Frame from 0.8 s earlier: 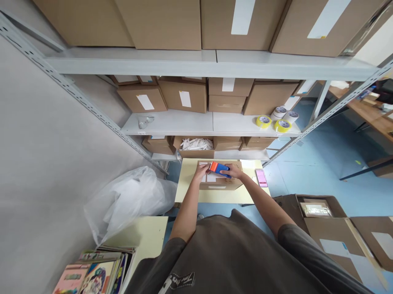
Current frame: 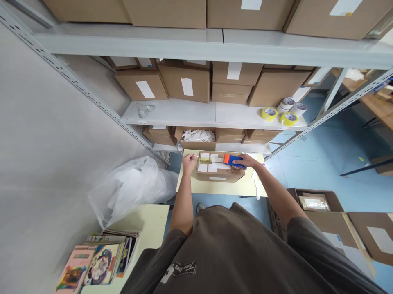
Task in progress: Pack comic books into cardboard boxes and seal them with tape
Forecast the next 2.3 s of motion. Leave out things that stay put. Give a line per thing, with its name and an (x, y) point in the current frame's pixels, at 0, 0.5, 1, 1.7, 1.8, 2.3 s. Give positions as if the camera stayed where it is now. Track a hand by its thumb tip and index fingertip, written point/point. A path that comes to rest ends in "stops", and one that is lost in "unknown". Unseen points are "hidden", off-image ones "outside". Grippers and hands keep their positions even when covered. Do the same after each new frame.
brown cardboard box with white labels: (219, 167) (219, 167) (220, 167) (233, 167) (231, 167) (212, 162)
orange and blue tape dispenser: (234, 162) (229, 161) (229, 162) (271, 165) (283, 167) (233, 156)
left hand: (194, 154)/(196, 158) (191, 159)/(192, 162) (197, 159)/(195, 161) (216, 159)/(210, 160) (213, 158)/(208, 159) (192, 156)/(188, 157)
right hand: (232, 162)/(240, 163) (227, 162)/(235, 162) (225, 163)/(233, 164) (265, 166)/(273, 168) (278, 167)/(287, 170) (230, 155)/(239, 158)

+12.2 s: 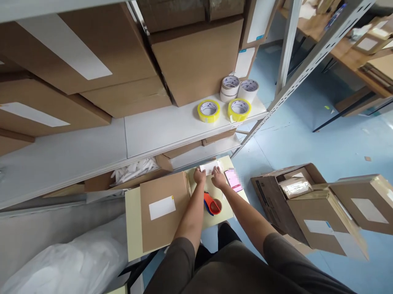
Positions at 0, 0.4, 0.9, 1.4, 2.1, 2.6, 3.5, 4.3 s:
white shipping label: (209, 167) (211, 169) (198, 182) (180, 188) (168, 188) (165, 202) (110, 250) (143, 284)
left hand: (204, 170)/(202, 170) (204, 171)/(206, 175) (190, 178)/(190, 181) (168, 187)/(167, 188) (161, 193)/(162, 192) (162, 212)/(163, 204) (125, 253)/(134, 239) (144, 271)/(156, 253)
right hand: (214, 179)/(210, 175) (215, 171)/(219, 164) (209, 181)/(206, 172) (196, 182)/(200, 182) (209, 180)/(206, 179) (174, 210)/(178, 207) (129, 265)/(140, 257) (150, 281)/(159, 268)

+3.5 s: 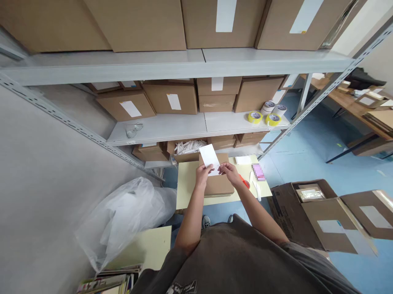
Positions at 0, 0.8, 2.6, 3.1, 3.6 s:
white shipping label: (209, 158) (230, 169) (167, 163) (215, 160) (228, 179)
left hand: (214, 164)/(212, 165) (232, 164)/(231, 166) (168, 167)/(170, 169) (215, 170)/(209, 164) (224, 181)/(224, 184)
right hand: (220, 165)/(220, 168) (236, 166)/(234, 170) (187, 146)/(191, 150) (215, 165)/(217, 168) (230, 184)/(233, 181)

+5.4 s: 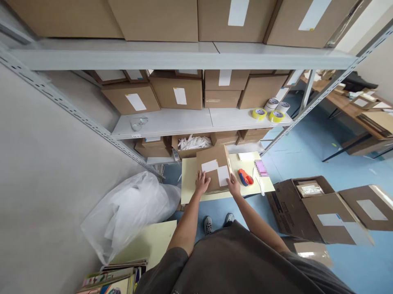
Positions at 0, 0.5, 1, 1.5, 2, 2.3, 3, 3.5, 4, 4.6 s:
brown cardboard box with white labels: (214, 168) (212, 169) (209, 166) (262, 166) (367, 237) (390, 271) (340, 255) stops
left hand: (210, 179)/(205, 172) (215, 181)/(208, 175) (215, 182)/(211, 173) (263, 185)/(261, 171) (390, 258)/(385, 240) outside (386, 238)/(371, 222) (319, 189)/(311, 180) (239, 170)/(235, 161) (234, 177)/(233, 174)
right hand: (227, 178)/(229, 174) (224, 177)/(224, 169) (222, 179)/(226, 169) (278, 191)/(285, 185) outside outside outside (354, 211)/(347, 202) (272, 170)/(271, 162) (249, 177)/(248, 178)

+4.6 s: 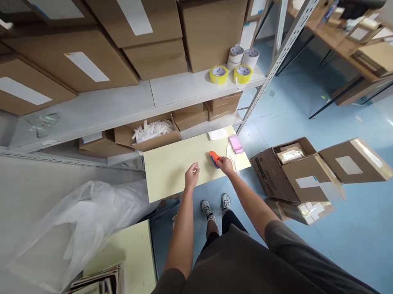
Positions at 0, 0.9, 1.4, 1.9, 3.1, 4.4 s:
orange and blue tape dispenser: (216, 158) (218, 152) (202, 164) (208, 126) (191, 81) (155, 119)
left hand: (198, 168)/(198, 163) (201, 144)/(206, 141) (186, 149)/(189, 150) (179, 118)/(184, 120) (165, 109)/(162, 117) (68, 293)/(74, 285)
right hand: (219, 161)/(218, 162) (219, 158)/(224, 151) (205, 168)/(211, 161) (211, 132)/(218, 130) (195, 90)/(193, 87) (88, 227)/(80, 216)

